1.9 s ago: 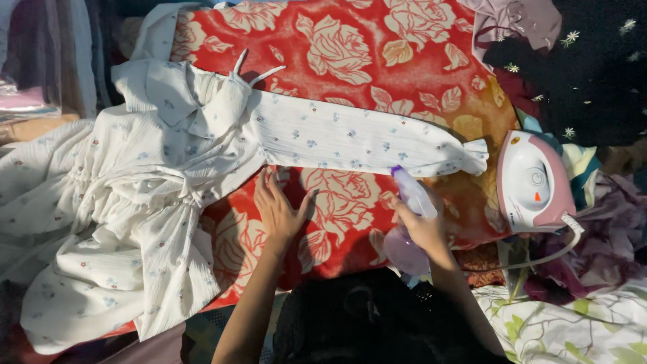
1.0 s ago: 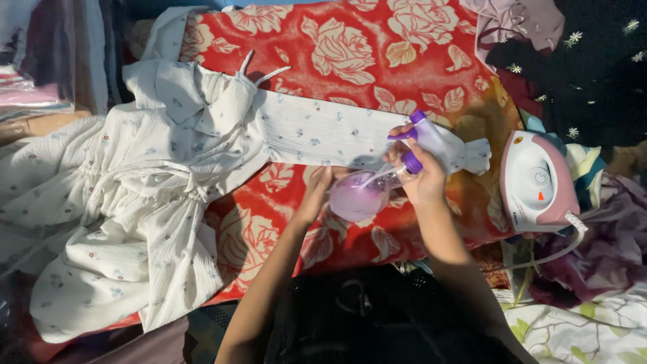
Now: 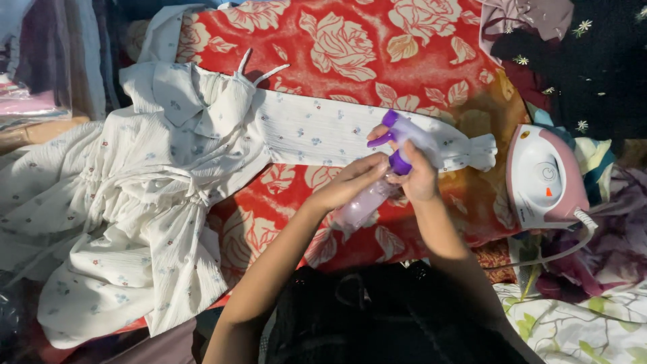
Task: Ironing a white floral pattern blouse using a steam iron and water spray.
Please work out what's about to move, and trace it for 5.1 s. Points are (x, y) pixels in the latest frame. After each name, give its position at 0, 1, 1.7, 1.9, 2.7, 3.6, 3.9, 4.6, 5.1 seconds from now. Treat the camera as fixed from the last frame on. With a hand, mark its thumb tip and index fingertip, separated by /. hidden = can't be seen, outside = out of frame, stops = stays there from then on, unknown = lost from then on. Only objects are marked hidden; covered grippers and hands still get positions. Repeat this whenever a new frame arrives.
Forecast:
purple spray bottle: (384, 182) (379, 183) (375, 175) (378, 180) (373, 182) (380, 189) (390, 204) (379, 210) (457, 239)
left hand: (383, 172)/(393, 164) (377, 155)/(390, 144) (374, 168)/(374, 138) (377, 172)/(375, 144) (385, 188)/(371, 161) (370, 213)/(354, 174) (277, 179)/(259, 168) (274, 183)/(262, 173) (276, 182)/(263, 173)
right hand: (411, 142)/(386, 128) (399, 120)/(371, 120) (357, 126)/(362, 114) (354, 134)/(363, 123) (363, 160)/(366, 148) (362, 161)/(360, 148) (364, 177)/(369, 169) (354, 194)/(360, 187) (440, 207)/(449, 206)

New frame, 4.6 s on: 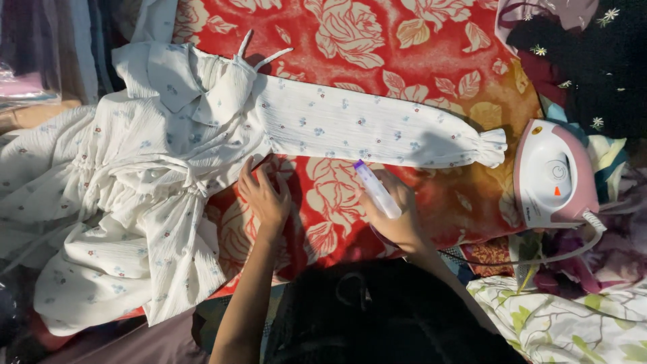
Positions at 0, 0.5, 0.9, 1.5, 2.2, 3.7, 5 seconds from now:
purple spray bottle: (387, 210) (465, 241) (441, 223) (490, 48) (491, 60) stops
pink and white steam iron: (555, 175) (555, 175) (555, 175) (555, 175) (568, 179) (321, 111) (390, 160)
left hand: (278, 176)/(266, 165) (281, 175)/(268, 165) (281, 175)/(266, 166) (277, 184)/(256, 168) (299, 185)/(280, 159) (311, 183)/(285, 152) (310, 184)/(280, 153)
right hand: (363, 193)/(369, 186) (449, 208)/(458, 208) (422, 198)/(427, 188) (482, 21)/(514, 5) (571, 163)/(590, 151) (292, 100)/(296, 85) (369, 155)/(362, 143)

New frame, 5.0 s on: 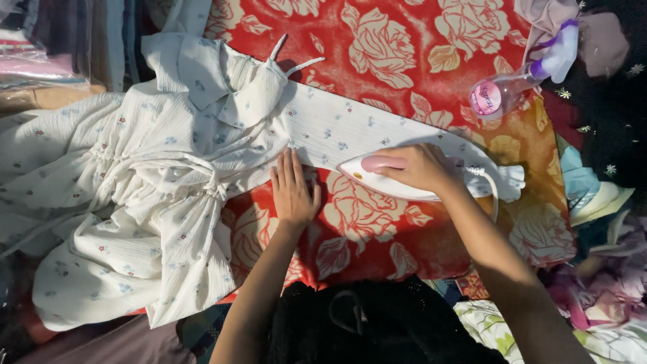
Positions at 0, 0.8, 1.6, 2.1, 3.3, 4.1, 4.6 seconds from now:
pink and white steam iron: (402, 173) (345, 141) (337, 113) (363, 125) (397, 170) (359, 164) (397, 178)
right hand: (381, 165)/(375, 151) (315, 128)/(319, 112) (306, 93)/(312, 80) (338, 101)/(347, 86) (370, 165)/(370, 148) (334, 157)/(335, 141) (375, 156)/(383, 140)

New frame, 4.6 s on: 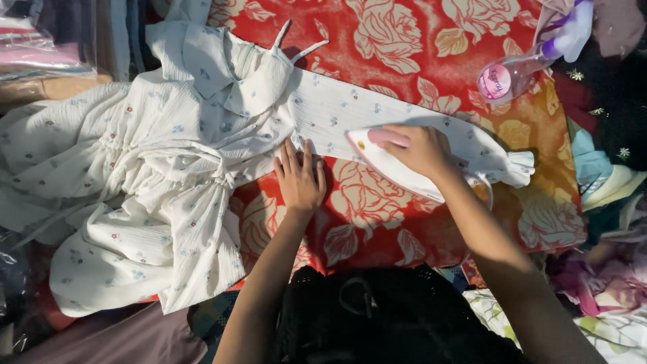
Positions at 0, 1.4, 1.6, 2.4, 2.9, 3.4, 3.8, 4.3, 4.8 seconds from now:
pink and white steam iron: (406, 161) (340, 101) (347, 105) (357, 108) (435, 143) (440, 131) (427, 121) (375, 104) (361, 95)
left hand: (319, 164)/(304, 140) (321, 163)/(301, 138) (322, 163)/(293, 138) (322, 164)/(293, 138) (361, 149)/(343, 120) (374, 142)/(353, 111) (373, 142)/(349, 112) (359, 148)/(328, 120) (358, 146)/(328, 120)
right hand: (383, 139)/(391, 123) (311, 71)/(320, 63) (322, 80)/(330, 67) (334, 90)/(339, 73) (416, 123)/(425, 106) (419, 110)/(429, 94) (401, 106)/(409, 87) (348, 91)/(354, 73) (333, 81)/(338, 62)

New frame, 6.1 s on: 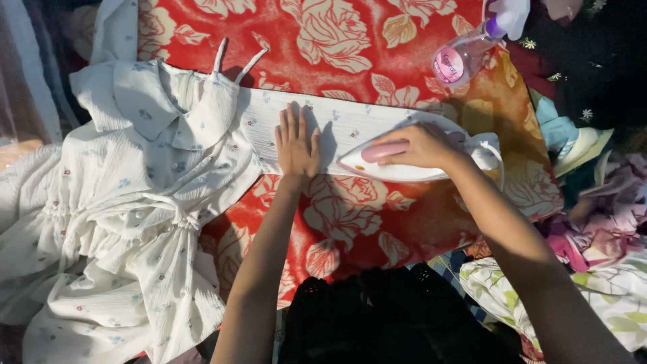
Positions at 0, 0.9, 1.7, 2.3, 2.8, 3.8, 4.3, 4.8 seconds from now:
pink and white steam iron: (404, 154) (296, 147) (382, 147) (449, 164) (470, 192) (512, 165) stops
white floral blouse: (157, 197) (157, 197) (157, 197) (157, 197) (157, 197) (145, 196) (155, 125) (143, 64)
left hand: (314, 132)/(297, 108) (255, 171)/(235, 149) (315, 143)/(291, 117) (346, 151)/(325, 117) (343, 150)/(322, 118) (218, 109)/(223, 85) outside unknown
right hand: (383, 162)/(377, 141) (273, 133)/(271, 109) (365, 127)/(371, 102) (453, 134)/(462, 128) (462, 170)/(473, 149) (438, 161)/(446, 142) (440, 92)/(441, 88) (465, 33)/(480, 15)

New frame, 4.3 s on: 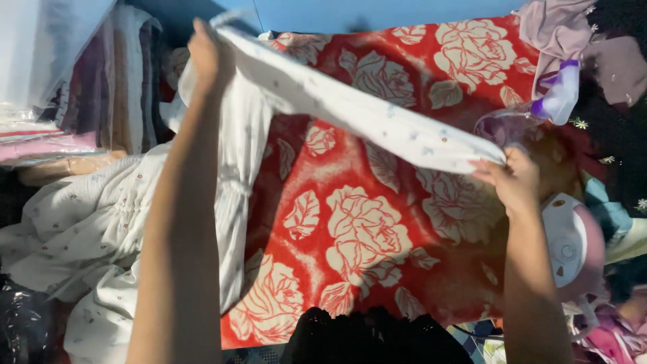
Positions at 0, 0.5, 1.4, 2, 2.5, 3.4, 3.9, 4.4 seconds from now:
white floral blouse: (217, 162) (217, 127) (218, 210) (227, 205) (231, 214) (246, 195) (241, 198) (247, 208)
right hand: (484, 160)/(486, 155) (514, 110)/(531, 96) (474, 184)/(465, 172) (307, 107)/(300, 98) (372, 154)/(378, 138) (500, 155)/(520, 158) (417, 203)/(438, 175) (453, 228)/(449, 222)

